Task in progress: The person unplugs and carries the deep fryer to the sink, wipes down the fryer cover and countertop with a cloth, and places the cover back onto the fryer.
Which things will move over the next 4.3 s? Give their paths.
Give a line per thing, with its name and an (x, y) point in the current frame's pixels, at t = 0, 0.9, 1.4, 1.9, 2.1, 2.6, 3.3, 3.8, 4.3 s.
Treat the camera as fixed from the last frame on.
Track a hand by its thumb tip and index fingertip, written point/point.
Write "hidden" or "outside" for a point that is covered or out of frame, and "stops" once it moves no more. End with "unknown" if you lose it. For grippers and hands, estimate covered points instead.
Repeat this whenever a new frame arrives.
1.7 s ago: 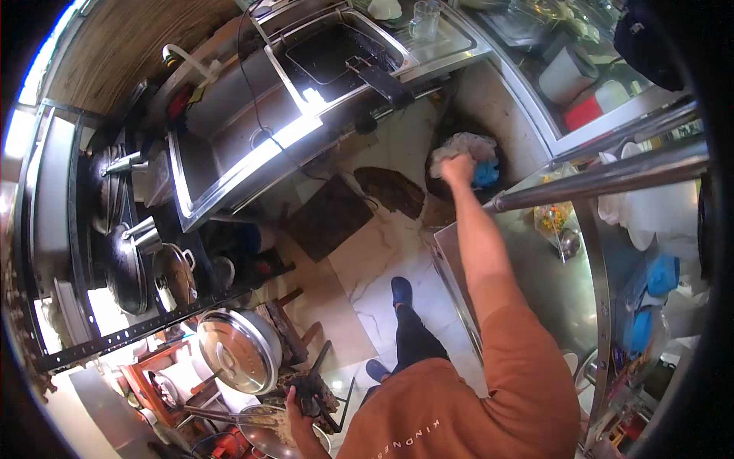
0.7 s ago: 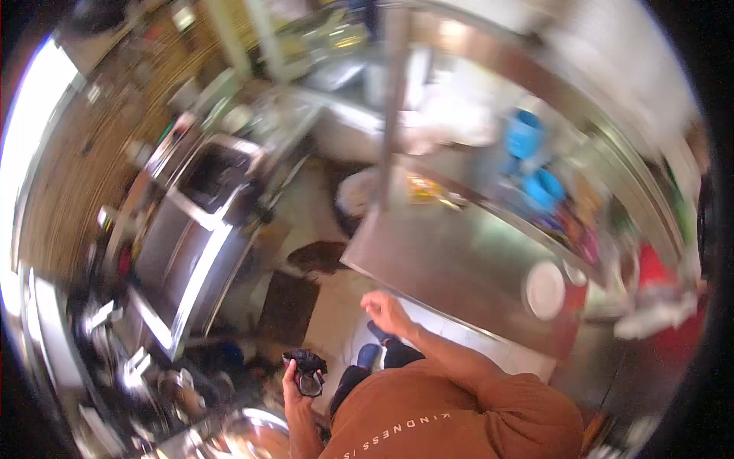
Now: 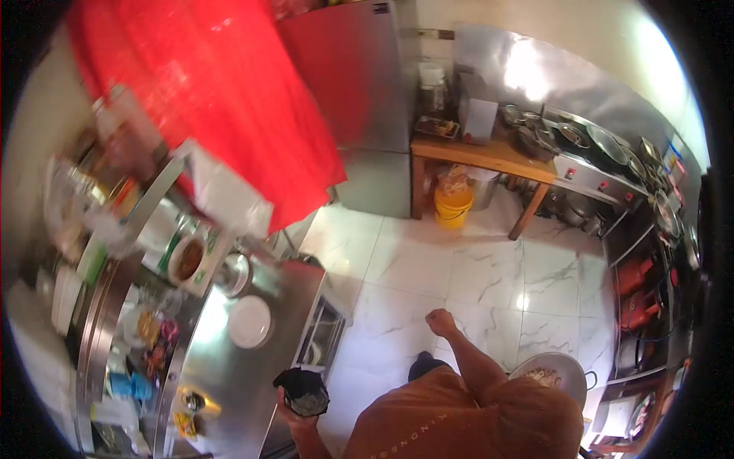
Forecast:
dark red and black cloth: (303, 390) (476, 103) (481, 85) (479, 90) (481, 89) (476, 85) (495, 90) (489, 80) (478, 78)
left hand: (277, 388)/(293, 373) (470, 92)/(476, 96) (485, 84)/(481, 82) (487, 96)/(480, 87) (489, 98)/(485, 89) (482, 91)/(478, 83) (498, 95)/(500, 91) (492, 84)/(493, 82) (483, 74)/(477, 76)
right hand: (426, 317)/(426, 318) (513, 330)/(511, 331) (541, 207)/(539, 209) (496, 118)/(499, 112) (491, 114)/(493, 115) (488, 119)/(492, 119) (495, 118)/(498, 120) (499, 120)/(502, 121) (502, 122)/(504, 120)

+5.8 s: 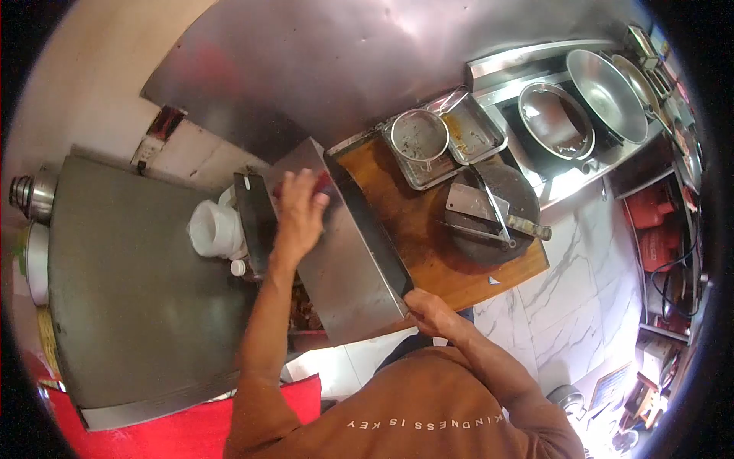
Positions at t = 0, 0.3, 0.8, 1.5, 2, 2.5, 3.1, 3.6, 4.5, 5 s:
dark red and black cloth: (305, 186) (359, 251) (305, 148) (303, 141) (353, 273) (266, 166) (344, 193) (319, 216) (310, 314) (350, 254)
stainless steel fryer housing box: (339, 243) (336, 241) (345, 247) (343, 246) (326, 238) (338, 246) (337, 236) (337, 234) (335, 233) (341, 212)
left hand: (319, 194)/(310, 175) (380, 274)/(381, 254) (323, 154)/(317, 148) (306, 141)/(303, 134) (369, 286)/(366, 254) (270, 166)/(266, 164) (362, 198)/(359, 180) (329, 222)/(327, 205) (306, 284)/(319, 275) (356, 243)/(359, 250)
right hand: (404, 318)/(411, 310) (401, 319)/(411, 310) (407, 316)/(415, 309) (410, 316)/(413, 309) (410, 315)/(413, 310) (410, 313)/(414, 311) (405, 312)/(405, 309) (402, 310)/(399, 303) (397, 304)/(396, 301) (414, 279)/(413, 274)

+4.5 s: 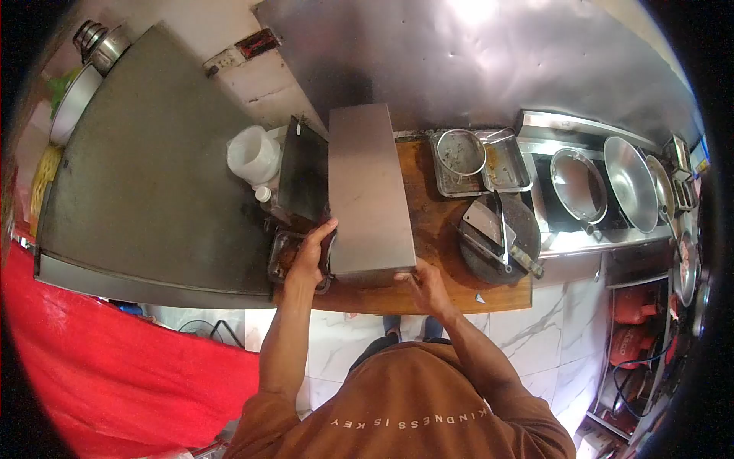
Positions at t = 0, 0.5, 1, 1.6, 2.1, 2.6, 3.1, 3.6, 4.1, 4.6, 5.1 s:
dark red and black cloth: (325, 250) (380, 212) (407, 206) (423, 218) (388, 223) (374, 226) (394, 164) (428, 163) (346, 299) (345, 435) (331, 428)
stainless steel fryer housing box: (369, 195) (380, 182) (374, 183) (375, 193) (379, 199) stops
left hand: (335, 220)/(346, 220) (391, 203)/(388, 213) (419, 202)/(405, 207) (432, 220)/(417, 221) (395, 218)/(384, 219) (378, 227)/(366, 224) (402, 165)/(389, 157) (433, 168)/(429, 156) (337, 293)/(343, 285) (335, 430)/(339, 426) (316, 429)/(321, 417)
right hand: (402, 273)/(401, 270) (420, 261)/(419, 260) (415, 258)/(406, 263) (428, 280)/(425, 280) (427, 263)/(425, 245) (399, 262)/(395, 247) (399, 264)/(395, 253) (401, 266)/(391, 251) (398, 264)/(391, 255) (384, 276)/(374, 256) (355, 329)/(344, 315)

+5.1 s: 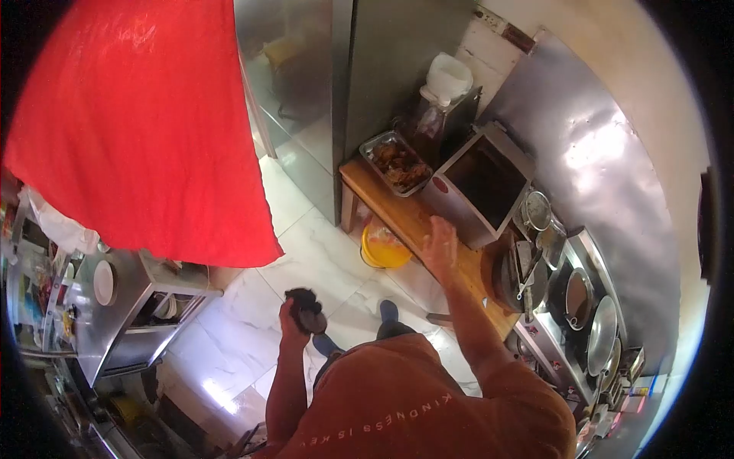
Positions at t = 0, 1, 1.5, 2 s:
dark red and black cloth: (305, 310) (465, 221) (466, 241) (459, 245)
left hand: (289, 299)/(305, 292) (464, 216)/(459, 209) (462, 230)/(456, 227) (458, 230)/(452, 230)
right hand: (429, 236)/(435, 217) (485, 217)/(485, 199) (476, 222)/(477, 209) (479, 223)/(477, 210)

